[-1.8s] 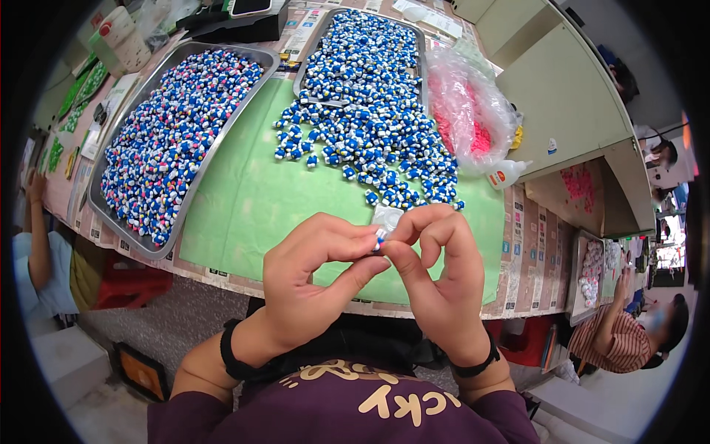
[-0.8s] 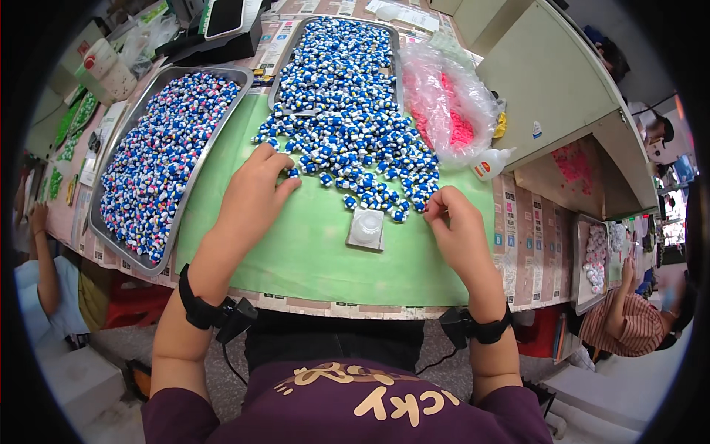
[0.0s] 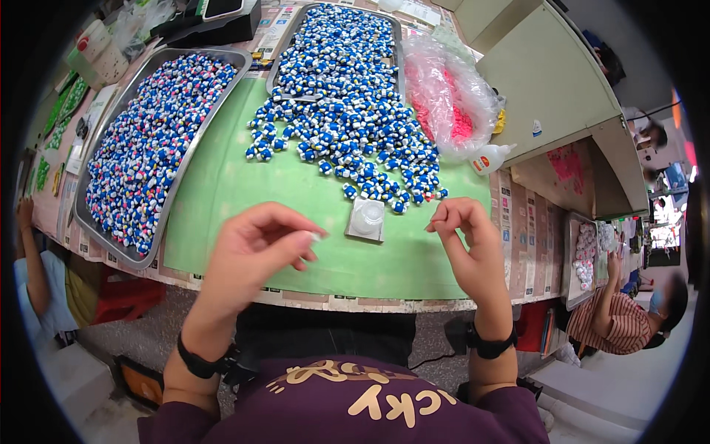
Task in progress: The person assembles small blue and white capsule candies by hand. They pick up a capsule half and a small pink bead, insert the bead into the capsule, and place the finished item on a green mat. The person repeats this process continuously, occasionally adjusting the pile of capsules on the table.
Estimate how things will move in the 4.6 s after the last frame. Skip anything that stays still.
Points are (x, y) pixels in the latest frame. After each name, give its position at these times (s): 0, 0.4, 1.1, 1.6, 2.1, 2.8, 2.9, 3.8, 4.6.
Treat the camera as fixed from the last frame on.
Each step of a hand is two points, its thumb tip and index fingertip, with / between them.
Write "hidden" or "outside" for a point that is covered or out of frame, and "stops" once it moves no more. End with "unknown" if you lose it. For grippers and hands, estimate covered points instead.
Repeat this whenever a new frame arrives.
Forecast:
small blue and white capsule: (315, 236) hidden hidden (356, 262) (330, 240) (351, 244) (355, 255) hidden hidden
tiny pink bead: (427, 230) (414, 244) (380, 279) (392, 212) (380, 208) (355, 241) (358, 252) hidden hidden
tiny pink bead: hidden hidden hidden hidden hidden hidden hidden (429, 208) (412, 239)
left hand: (306, 241)/(314, 216) (379, 282)/(385, 278) (368, 283)/(381, 283) (350, 270)/(362, 252) (324, 255)/(327, 223) (347, 267)/(352, 242) (343, 272)/(351, 251) (261, 167)/(262, 149) (306, 226)/(318, 220)
right hand: (441, 228)/(447, 227) (397, 277)/(415, 282) (390, 284)/(416, 281) (408, 208)/(415, 201) (393, 206)/(413, 202) (365, 252)/(397, 257) (366, 254)/(401, 249) (437, 212)/(438, 207) (419, 243)/(431, 243)

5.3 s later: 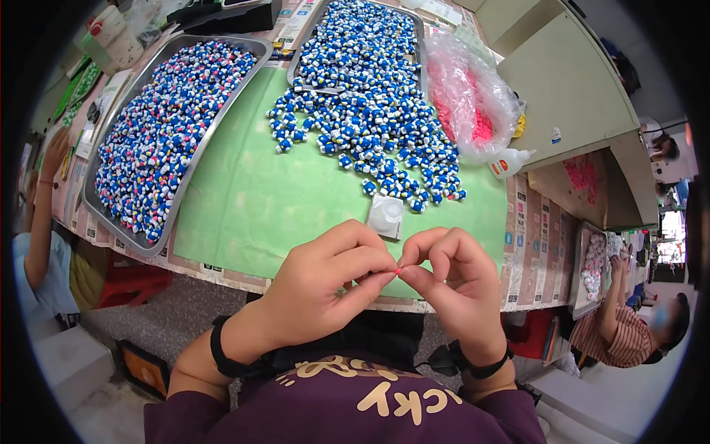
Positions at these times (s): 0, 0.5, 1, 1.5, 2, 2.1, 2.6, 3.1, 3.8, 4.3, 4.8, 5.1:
small blue and white capsule: hidden (335, 242) (351, 233) (365, 237) (165, 167) hidden hidden hidden hidden hidden hidden hidden
small blue and white capsule: (284, 145) (284, 145) (284, 145) (284, 145) (284, 145) (284, 145) (283, 147) hidden hidden (341, 234) (377, 225) (379, 233)
tiny pink bead: (398, 271) (397, 253) (395, 232) (368, 244) hidden hidden hidden hidden hidden hidden hidden hidden
tiny pink bead: hidden hidden hidden hidden (452, 199) (452, 199) (449, 205) (439, 254) (392, 263) (389, 250) (385, 236) hidden
left hand: (383, 277)/(392, 270) (332, 257)/(343, 228) (338, 244)/(342, 218) (359, 261)/(356, 234) (161, 169)/(156, 159) (138, 156)/(132, 144) (284, 160)/(285, 140) (369, 250)/(381, 241) (379, 267)/(386, 256) (334, 243)/(336, 223) (371, 245)/(365, 218) (373, 252)/(373, 238)
right hand: (404, 273)/(436, 277) (408, 198)/(421, 198) (405, 228)/(443, 236) (376, 250)/(405, 259) (470, 210)/(483, 208) (465, 210)/(468, 204) (456, 204)/(460, 199) (449, 250)/(475, 257) (413, 264)/(426, 268) (419, 198)/(422, 198) (393, 237)/(425, 254) (382, 245)/(412, 256)

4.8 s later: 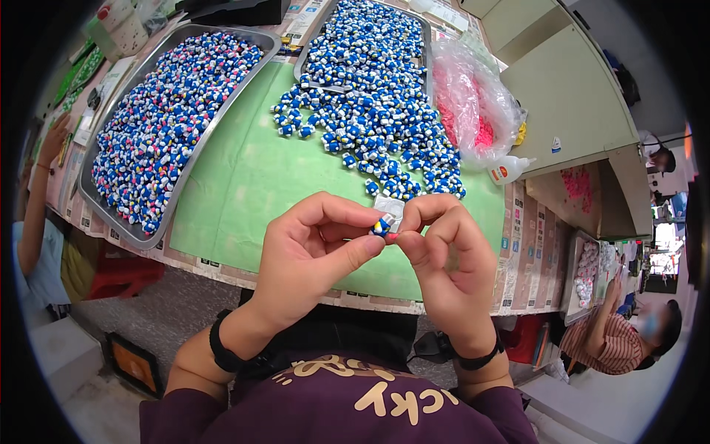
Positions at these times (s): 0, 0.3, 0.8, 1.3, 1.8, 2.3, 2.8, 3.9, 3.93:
small blue and white capsule: (349, 161) (349, 161) (349, 161) (345, 162) (318, 212) hidden hidden (358, 225) (361, 224)
tiny pink bead: hidden hidden hidden (442, 200) (448, 230) (410, 263) (391, 280) (402, 219) (399, 225)
left hand: (375, 245)/(370, 218) (377, 252)/(378, 239) (146, 130)/(138, 116) (341, 173)/(343, 157) (306, 204)/(322, 192) (401, 269)/(412, 264) (384, 274)/(386, 275) (353, 242)/(353, 213) (355, 243)/(354, 213)
right hand: (398, 238)/(429, 256) (386, 246)/(416, 258) (459, 225)/(469, 226) (453, 205)/(452, 201) (455, 235)/(462, 232) (419, 261)/(442, 267) (400, 280)/(422, 283) (413, 223)/(432, 223) (409, 228)/(430, 228)

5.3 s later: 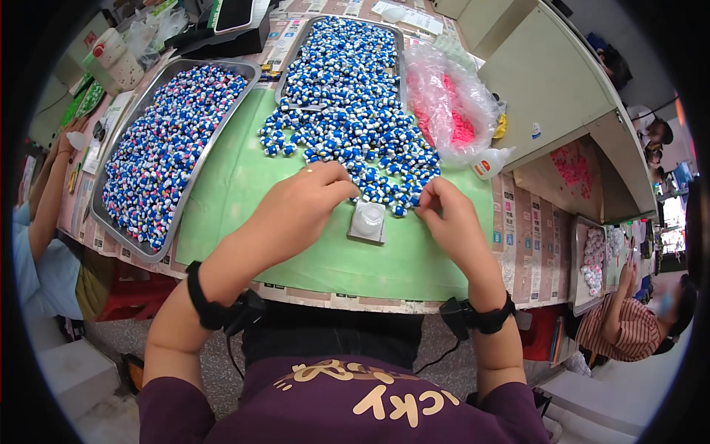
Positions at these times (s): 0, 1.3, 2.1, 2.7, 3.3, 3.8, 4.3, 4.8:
small blue and white capsule: (355, 196) hidden (312, 246) (351, 234) (364, 241) hidden hidden hidden
tiny pink bead: (417, 210) (379, 280) (379, 210) (367, 237) (367, 243) hidden hidden hidden
left hand: (329, 202)/(344, 192) (369, 289)/(372, 282) (316, 255)/(325, 237) (352, 252)/(345, 225) (357, 261)/(360, 241) (133, 180)/(130, 168) (325, 178)/(332, 161) (326, 190)/(334, 179)
right hand: (425, 209)/(428, 203) (388, 285)/(407, 281) (394, 206)/(398, 204) (373, 241)/(403, 252) (366, 254)/(401, 255) (430, 207)/(433, 199) (449, 230)/(446, 223) (499, 206)/(502, 204)

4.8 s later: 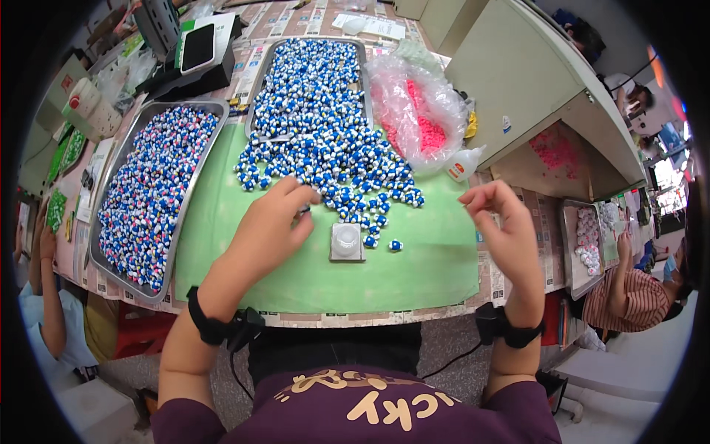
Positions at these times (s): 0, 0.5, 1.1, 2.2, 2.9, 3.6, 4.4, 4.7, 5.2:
left hand: (305, 216)/(311, 205) (205, 387)/(212, 378) (116, 185)/(133, 167) (278, 128)/(282, 124) (286, 125)/(292, 120) (285, 119)/(290, 114) (288, 125)/(294, 119) (299, 160)/(304, 150) (314, 211)/(312, 186)
right hand: (475, 208)/(477, 205) (546, 279)/(550, 270) (498, 150)/(491, 146) (390, 134)/(402, 113) (406, 130)/(410, 123) (410, 126)/(406, 118) (397, 138)/(408, 106) (416, 186)/(425, 154) (375, 222)/(401, 169)

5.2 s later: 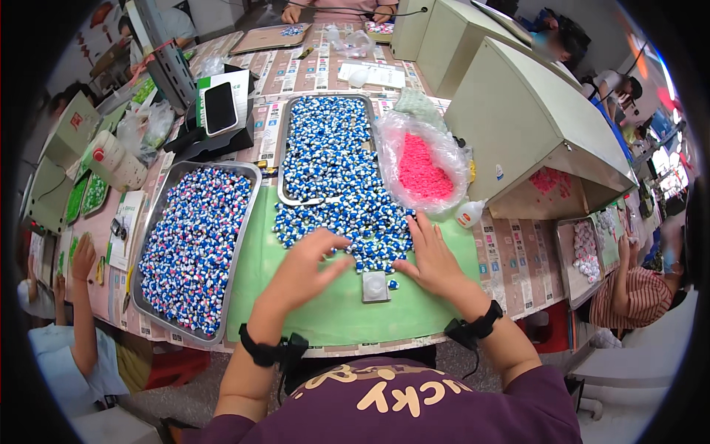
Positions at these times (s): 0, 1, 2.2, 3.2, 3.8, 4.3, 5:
loose pile of blue and white capsules: (352, 230) (346, 229) (340, 223) (335, 242) (337, 242) (333, 243) (329, 243)
left hand: (347, 264)/(343, 243) (355, 296)/(352, 267) (340, 279)/(341, 272) (309, 215)/(285, 189) (302, 223)/(282, 200) (314, 258)/(283, 214) (335, 280)/(308, 231)
right hand: (394, 265)/(412, 218) (382, 269)/(379, 219) (408, 239)/(403, 202) (405, 210)/(391, 188) (415, 246)/(404, 215) (401, 214)/(396, 195) (374, 239)/(358, 212)

